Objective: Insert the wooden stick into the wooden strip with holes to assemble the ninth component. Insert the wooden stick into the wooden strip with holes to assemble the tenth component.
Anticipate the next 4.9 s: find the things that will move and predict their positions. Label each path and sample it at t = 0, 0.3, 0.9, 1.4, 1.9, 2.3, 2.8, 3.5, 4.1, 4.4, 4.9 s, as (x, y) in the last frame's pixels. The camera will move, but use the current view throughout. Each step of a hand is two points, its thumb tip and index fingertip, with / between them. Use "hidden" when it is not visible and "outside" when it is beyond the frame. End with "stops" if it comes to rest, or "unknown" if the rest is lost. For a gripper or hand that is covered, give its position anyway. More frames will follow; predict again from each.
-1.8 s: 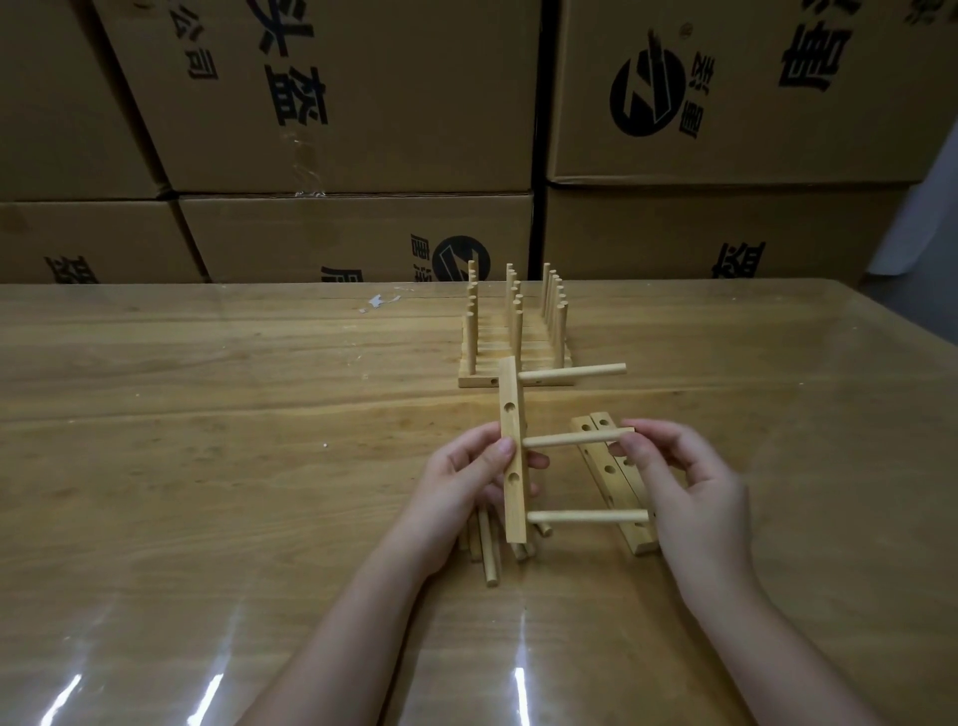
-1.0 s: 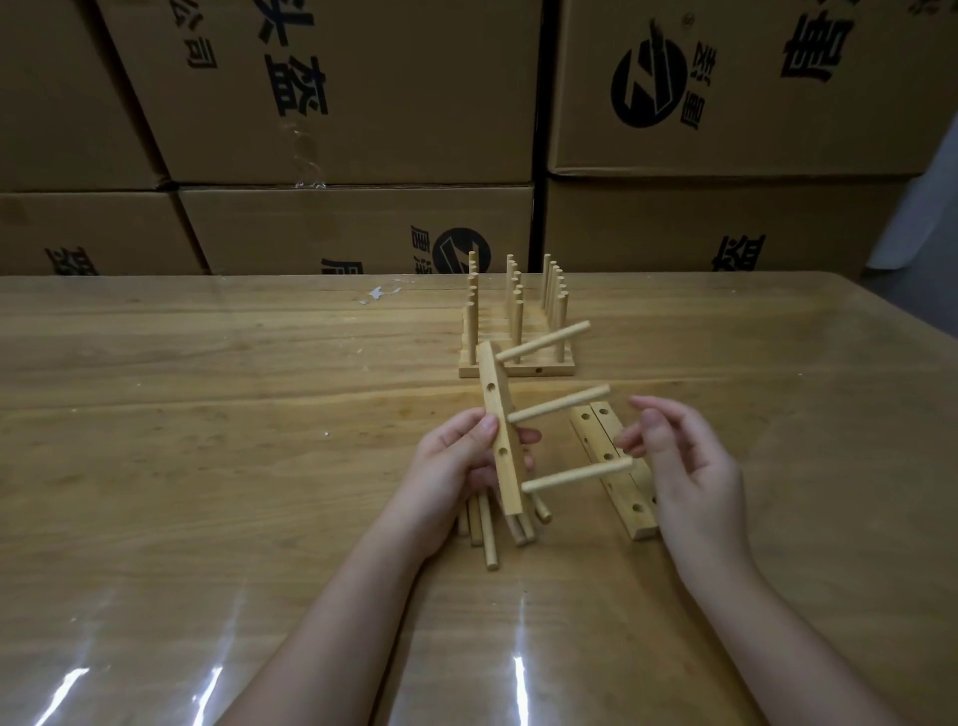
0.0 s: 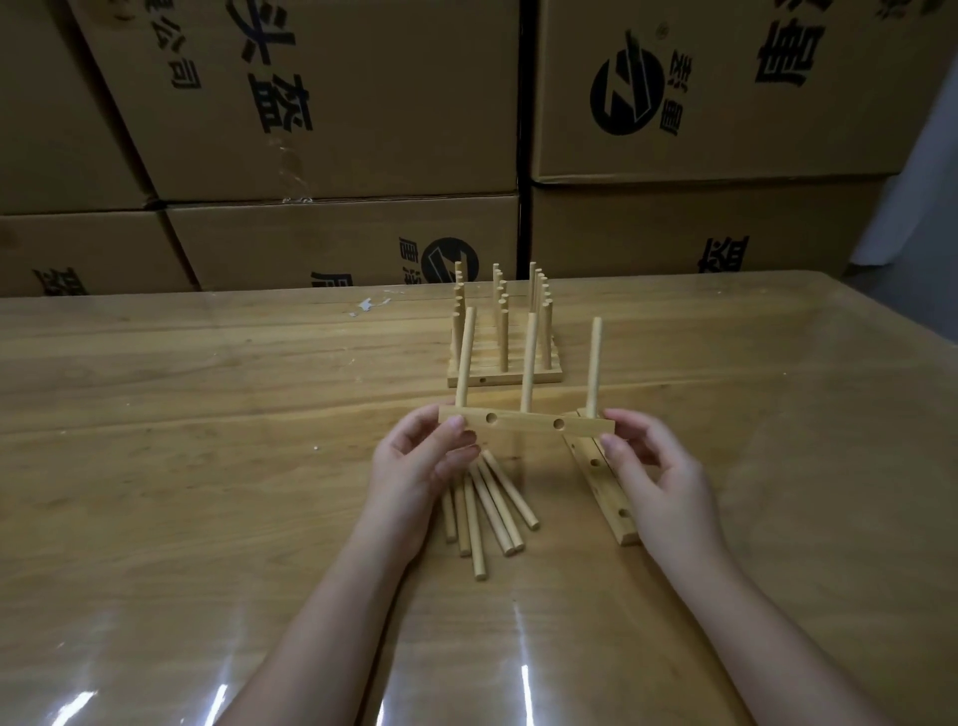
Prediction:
wooden strip with three pegs: (525, 421) (523, 438) (494, 412) (499, 388) stops
wooden strip with holes: (597, 430) (597, 430) (597, 430) (597, 430) (597, 430) (605, 451) (604, 456) (617, 429) (523, 438) (483, 436) (472, 441)
round wooden stick: (510, 489) (510, 489) (510, 489) (510, 489) (510, 489) (510, 489) (510, 489) (510, 489) (510, 489) (510, 489) (535, 472)
left hand: (462, 422)/(463, 410) (459, 439)/(457, 412) (440, 422)/(434, 400) (453, 386)/(438, 372) (460, 382)/(442, 372) (436, 389)/(438, 377) (425, 442)/(436, 428) (456, 425)/(458, 423) (534, 449)/(537, 437) (470, 418)/(485, 413) (461, 416)/(482, 406)
right hand: (602, 437)/(600, 414) (594, 449)/(591, 424) (594, 458)/(587, 441) (574, 478)/(577, 446) (574, 474)/(582, 445) (596, 457)/(607, 432) (578, 474)/(598, 430) (611, 453)/(621, 417) (537, 477)/(547, 458) (557, 469)/(549, 430) (550, 483)/(548, 448)

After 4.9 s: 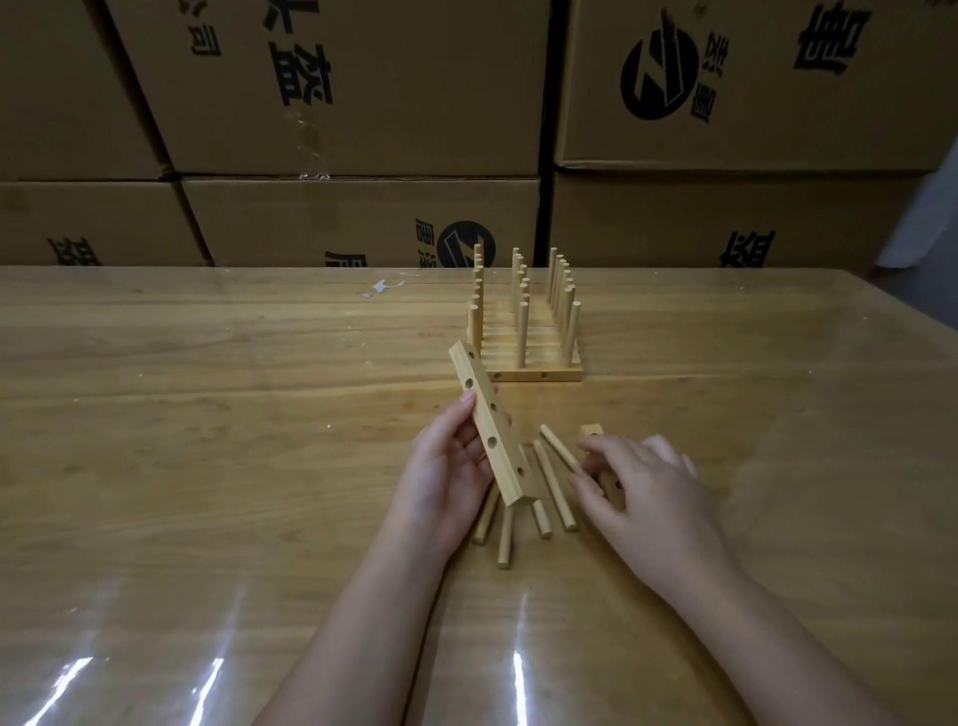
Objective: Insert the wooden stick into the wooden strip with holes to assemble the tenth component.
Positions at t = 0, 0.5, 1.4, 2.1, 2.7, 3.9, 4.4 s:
wooden strip with holes: (493, 424) (478, 434) (516, 454) (528, 465) (529, 468) (533, 475) (510, 460)
round wooden stick: (566, 455) (583, 433) (646, 432) (642, 431) (646, 433) (650, 441) (626, 414)
left hand: (483, 397)/(503, 389) (480, 392)/(513, 396) (536, 411)/(559, 419) (548, 429)/(567, 400) (552, 429)/(569, 400) (559, 440)/(574, 410) (530, 414)/(550, 398)
right hand: (570, 471)/(568, 436) (608, 449)/(594, 427) (631, 418)/(602, 406) (621, 424)/(615, 420) (616, 424)/(613, 424) (613, 423)/(615, 436) (665, 410)/(650, 409)

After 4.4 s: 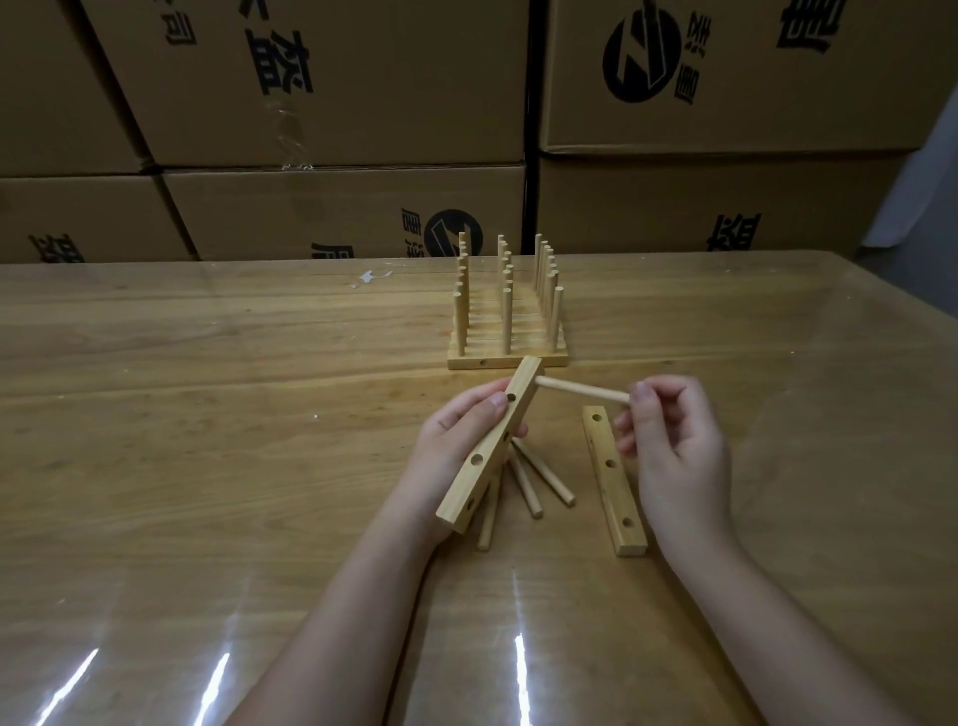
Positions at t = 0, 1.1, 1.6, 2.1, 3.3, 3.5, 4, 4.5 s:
wooden strip with holes: (489, 443) (477, 434) (463, 425) (468, 427) (484, 432) (486, 434) stops
round wooden stick: (588, 391) (569, 359) (541, 347) (540, 342) (562, 349) (568, 355) (569, 363) (569, 367)
round wooden stick: (542, 469) (542, 469) (533, 457) (620, 397) (532, 422) (532, 426) stops
left hand: (509, 397)/(529, 381) (490, 385)/(510, 375) (472, 377)/(492, 375) (471, 381)/(491, 374) (495, 388)/(515, 382) (496, 392)/(515, 383) (498, 391)/(508, 383) (508, 392)/(511, 379)
right hand: (640, 390)/(626, 389) (644, 379)/(631, 372) (548, 464)/(539, 425) (613, 412)/(601, 385) (562, 432)/(530, 414) (556, 439)/(534, 418) (553, 442)/(533, 415) (564, 441)/(542, 419)

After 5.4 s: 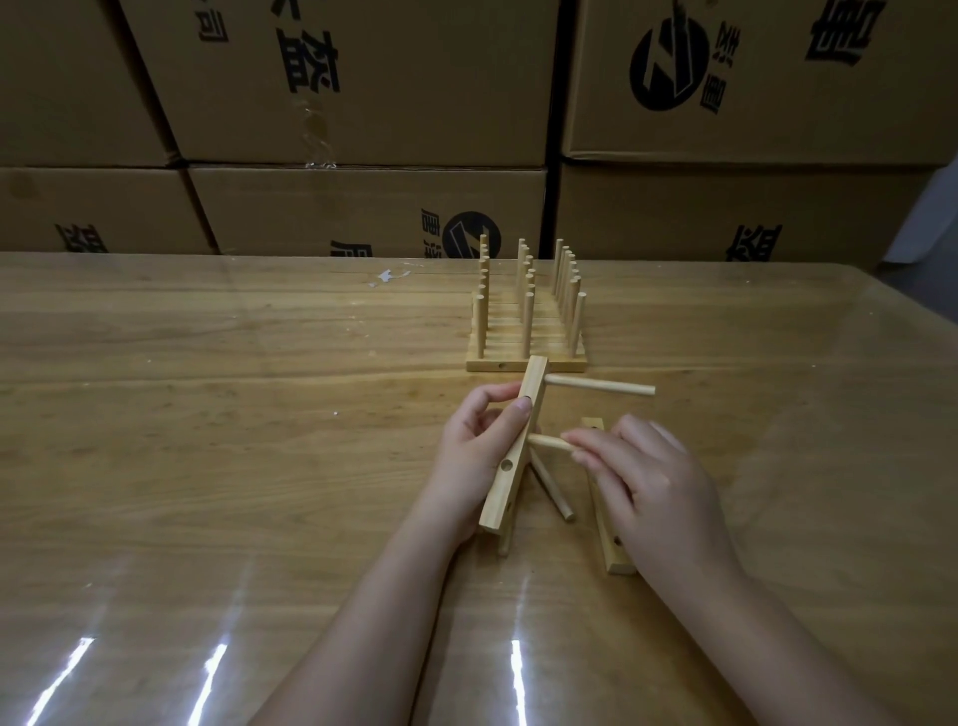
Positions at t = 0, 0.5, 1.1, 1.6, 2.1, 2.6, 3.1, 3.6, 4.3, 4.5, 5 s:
round wooden stick: (600, 385) (595, 382) (585, 365) (588, 370) (584, 372) (583, 374) (586, 371) (582, 369) (584, 370) (554, 329) (578, 354)
round wooden stick: (560, 445) (559, 442) (578, 429) (574, 431) (570, 432) (570, 434) (578, 427) (579, 427) (578, 429) (572, 425) (572, 438)
left hand: (528, 405)/(533, 395) (522, 399)/(527, 385) (511, 389)/(520, 377) (512, 389)/(521, 376) (511, 392)/(518, 377) (515, 396)/(518, 377) (520, 393)/(520, 375) (516, 396)/(516, 375) (510, 395)/(517, 376) (500, 392)/(524, 386) (510, 386)/(522, 382)
right hand: (585, 448)/(566, 432) (574, 449)/(563, 422) (616, 431)/(597, 448) (613, 431)/(597, 451) (610, 435)/(599, 459) (609, 429)/(601, 468) (619, 416)/(605, 459) (635, 412)/(612, 465) (631, 423)/(619, 467) (632, 416)/(616, 466) (613, 421)/(599, 444)

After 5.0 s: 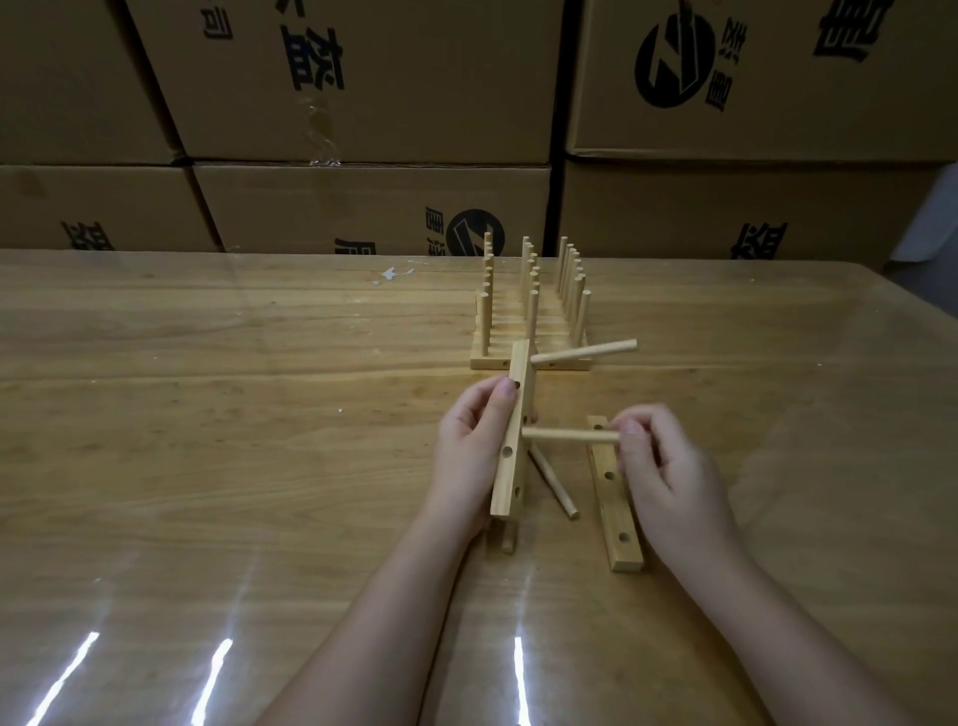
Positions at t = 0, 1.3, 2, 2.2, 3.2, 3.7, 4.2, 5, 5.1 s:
wooden strip with holes: (512, 430) (514, 435) (518, 440) (521, 439) (527, 443) (479, 423) (464, 421) (470, 421) (472, 421)
round wooden stick: (584, 352) (589, 360) (603, 378) (605, 381) (612, 396) (505, 323) (456, 304) (496, 323) (500, 325)
round wooden stick: (578, 436) (556, 442) (555, 445) (555, 445) (587, 458) (512, 374) (459, 363) (507, 375) (513, 377)
round wooden stick: (552, 479) (552, 479) (552, 479) (552, 479) (552, 479) (552, 479) (564, 456) (542, 461) (544, 461)
left hand: (515, 383)/(527, 379) (514, 386)/(534, 372) (526, 391)/(539, 380) (529, 391)/(539, 376) (534, 396)/(548, 379) (459, 382)/(485, 381) (445, 382)/(469, 382) stops
right hand: (619, 419)/(604, 442) (569, 458)/(549, 432) (579, 458)/(569, 444) (578, 461)/(569, 448) (573, 464)/(569, 418) (564, 465)/(559, 429) (581, 457)/(566, 430) (554, 464)/(548, 452) (552, 469)/(548, 453)

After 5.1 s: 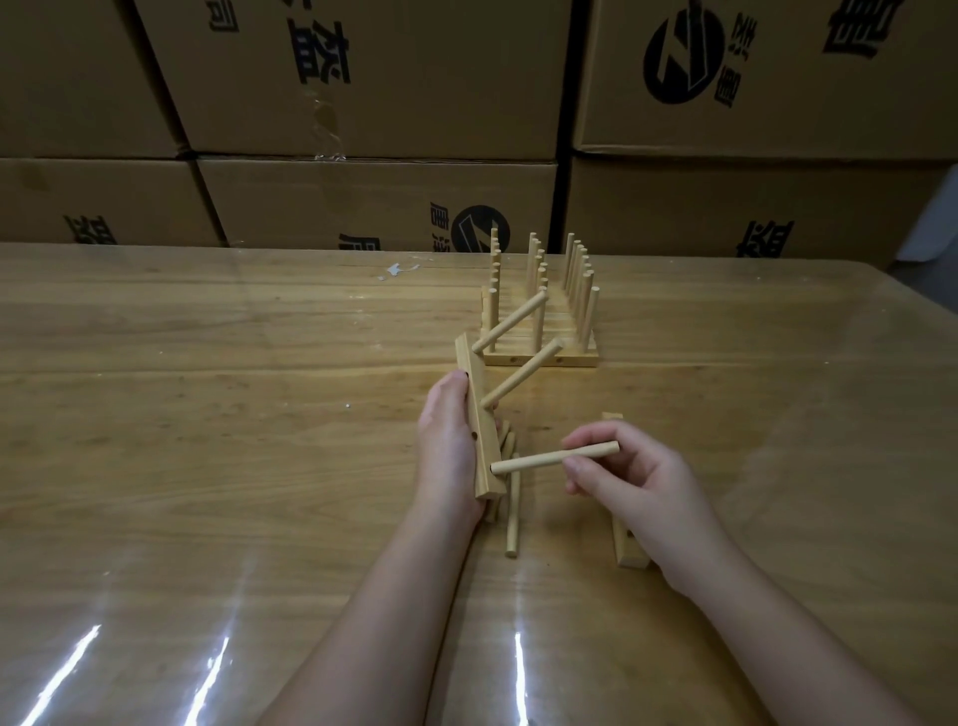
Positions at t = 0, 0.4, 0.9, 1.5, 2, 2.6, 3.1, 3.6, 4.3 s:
wooden strip with holes: (481, 416) (485, 417) (485, 418) (491, 418) (495, 419) (498, 417) (505, 401) (563, 386) (592, 411)
round wooden stick: (509, 320) (518, 324) (521, 325) (536, 334) (547, 341) (555, 343) (481, 313) (509, 318) (529, 345)
round wooden stick: (522, 373) (529, 376) (530, 377) (547, 391) (557, 401) (562, 403) (523, 336) (570, 328) (595, 348)
round wooden stick: (555, 457) (589, 447) (533, 480) (532, 477) (533, 479) (532, 480) (576, 373) (637, 343) (669, 356)
left hand: (457, 374)/(480, 372) (463, 372)/(485, 370) (468, 375)/(488, 370) (476, 373)/(493, 370) (479, 374)/(493, 367) (486, 372)/(497, 367) (482, 371)/(454, 354) (504, 372)/(517, 373) (532, 400)/(527, 379)
right hand: (562, 465)/(559, 448) (566, 439)/(543, 459) (541, 488)/(525, 472) (555, 477)/(541, 467) (554, 478)/(537, 470) (552, 472)/(539, 470) (592, 434)/(609, 380) (634, 413)/(632, 387) (641, 413)/(654, 385)

